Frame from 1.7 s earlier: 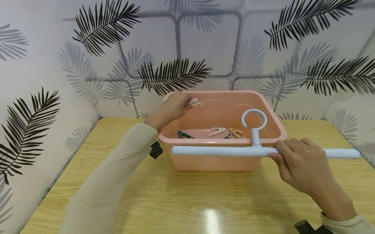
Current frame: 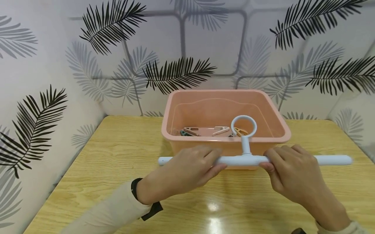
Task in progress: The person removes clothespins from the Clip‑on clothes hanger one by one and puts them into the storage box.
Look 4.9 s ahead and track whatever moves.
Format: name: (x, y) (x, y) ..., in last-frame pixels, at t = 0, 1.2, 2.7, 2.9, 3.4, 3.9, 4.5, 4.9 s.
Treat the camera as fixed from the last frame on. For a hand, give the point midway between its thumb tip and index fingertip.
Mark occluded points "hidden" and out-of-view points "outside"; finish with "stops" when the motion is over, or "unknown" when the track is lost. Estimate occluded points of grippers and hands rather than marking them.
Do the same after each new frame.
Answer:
light blue clothes hanger: (247, 160) (234, 170) (236, 191) (235, 191) (235, 191) (236, 192) (234, 194) (232, 194)
left hand: (220, 160) (181, 115) unknown
right hand: (260, 159) (248, 168) (250, 189) (250, 190) (249, 191) (250, 191) (248, 193) (246, 193)

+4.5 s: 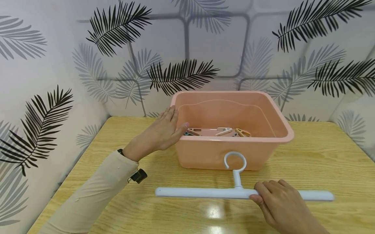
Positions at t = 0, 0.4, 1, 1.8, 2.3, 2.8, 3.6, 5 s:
light blue clothes hanger: (238, 193) (236, 194) (236, 195) (235, 197) (234, 199) (234, 201) (228, 204) (225, 203)
right hand: (252, 192) (251, 193) (249, 194) (248, 195) (247, 197) (245, 197) (237, 202) (233, 199)

